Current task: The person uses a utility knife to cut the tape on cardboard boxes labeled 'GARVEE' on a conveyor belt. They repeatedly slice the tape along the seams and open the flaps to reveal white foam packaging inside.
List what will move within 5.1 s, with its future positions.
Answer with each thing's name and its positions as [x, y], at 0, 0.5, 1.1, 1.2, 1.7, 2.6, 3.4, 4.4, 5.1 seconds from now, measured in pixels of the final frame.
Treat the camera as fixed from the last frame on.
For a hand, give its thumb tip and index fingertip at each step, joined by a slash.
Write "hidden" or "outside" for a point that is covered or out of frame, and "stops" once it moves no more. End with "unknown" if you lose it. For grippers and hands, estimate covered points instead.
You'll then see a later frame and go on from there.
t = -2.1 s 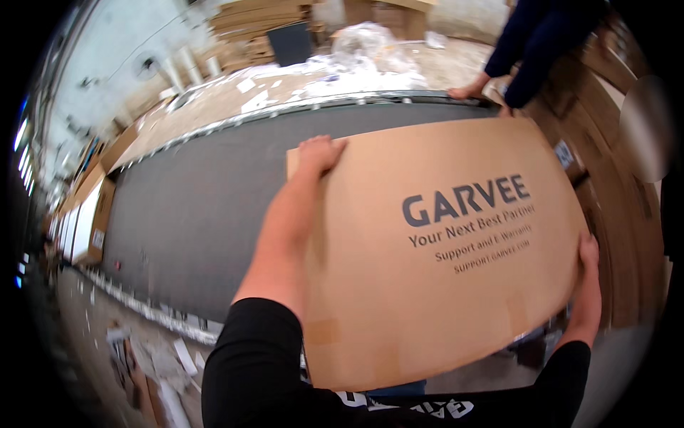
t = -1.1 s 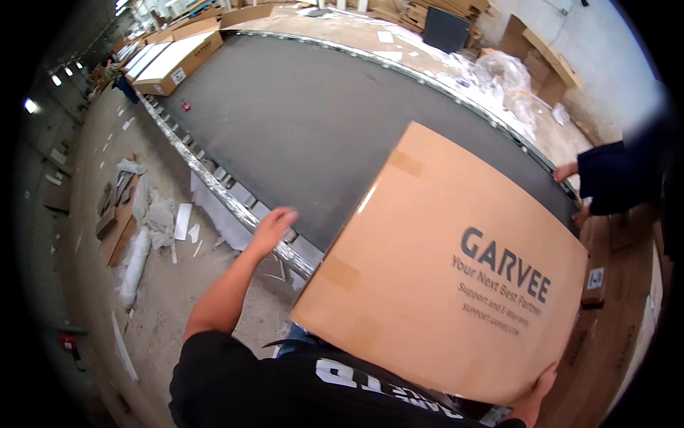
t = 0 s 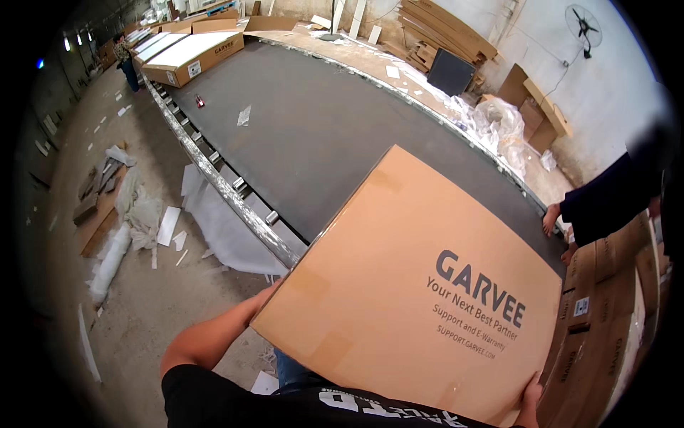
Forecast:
large sealed GARVEE cardboard box: [433, 289] [324, 207] [265, 166] [266, 165] [285, 147] [295, 160] [283, 157] [281, 142] [270, 135]
red and black utility knife: [200, 102] [200, 102] [200, 102] [200, 102] [200, 102] [200, 102] [193, 110] [186, 88] [172, 83]
left hand: [298, 280]/[309, 288] [194, 220]/[207, 225] [131, 195]/[136, 195] [135, 189]/[139, 190] [179, 118]/[181, 122] [196, 124]/[191, 122] [198, 125]/[190, 127] [189, 101]/[190, 107] [173, 97]/[174, 103]
right hand: [542, 365]/[531, 376] [493, 279]/[494, 302] [408, 193]/[404, 201] [408, 192]/[403, 201] [382, 187]/[395, 206] [392, 214]/[395, 227] [417, 214]/[401, 220] [402, 224]/[386, 226] [387, 189]/[394, 208]

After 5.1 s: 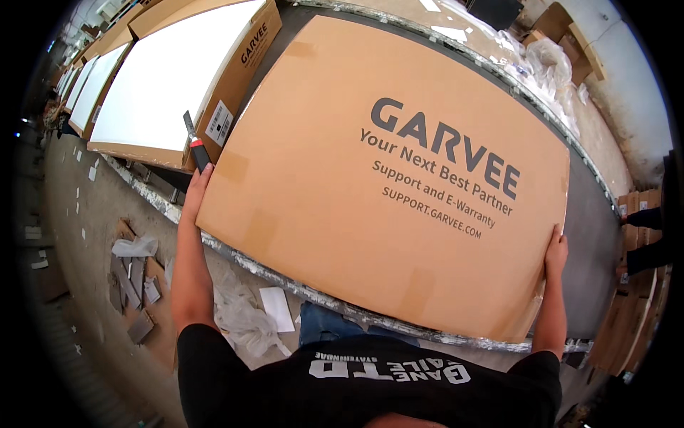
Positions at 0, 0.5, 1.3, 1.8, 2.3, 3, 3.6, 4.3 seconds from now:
large sealed GARVEE cardboard box: [401, 171] [409, 186] [409, 172] stops
red and black utility knife: [199, 152] [168, 308] [351, 379] [203, 219] [258, 105] [281, 77] [201, 275] [194, 339]
left hand: [210, 167]/[217, 174] [200, 255]/[200, 250] [286, 364]/[288, 350] [175, 210]/[177, 209] [196, 201]/[193, 202] [194, 206]/[191, 205] [197, 198]/[196, 199] [163, 268]/[167, 265]
right hand: [558, 226]/[556, 236] [567, 199]/[572, 197] [345, 341]/[366, 324] [226, 238]/[244, 224] [257, 123]/[277, 96] [282, 72]/[287, 73] [221, 268]/[237, 265] [229, 312]/[243, 297]

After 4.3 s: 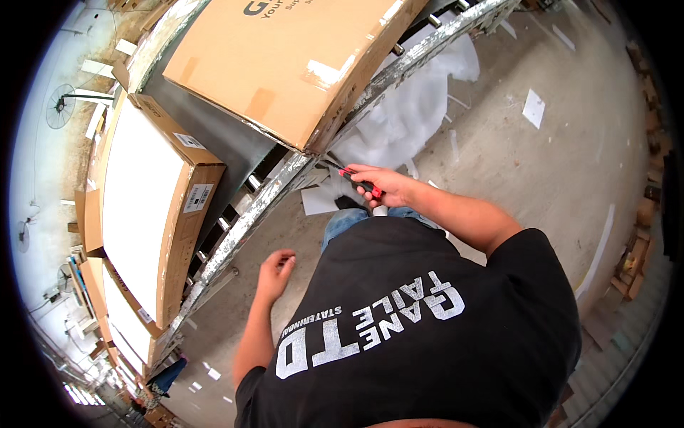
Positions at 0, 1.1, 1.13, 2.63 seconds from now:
red and black utility knife: [358, 181] [345, 176] [346, 178] [395, 126]
left hand: [293, 261]/[292, 256] [272, 232]/[274, 233] stops
right hand: [354, 178]/[347, 169] [344, 171]/[333, 162] [344, 171]/[333, 162] [389, 138]/[390, 113]

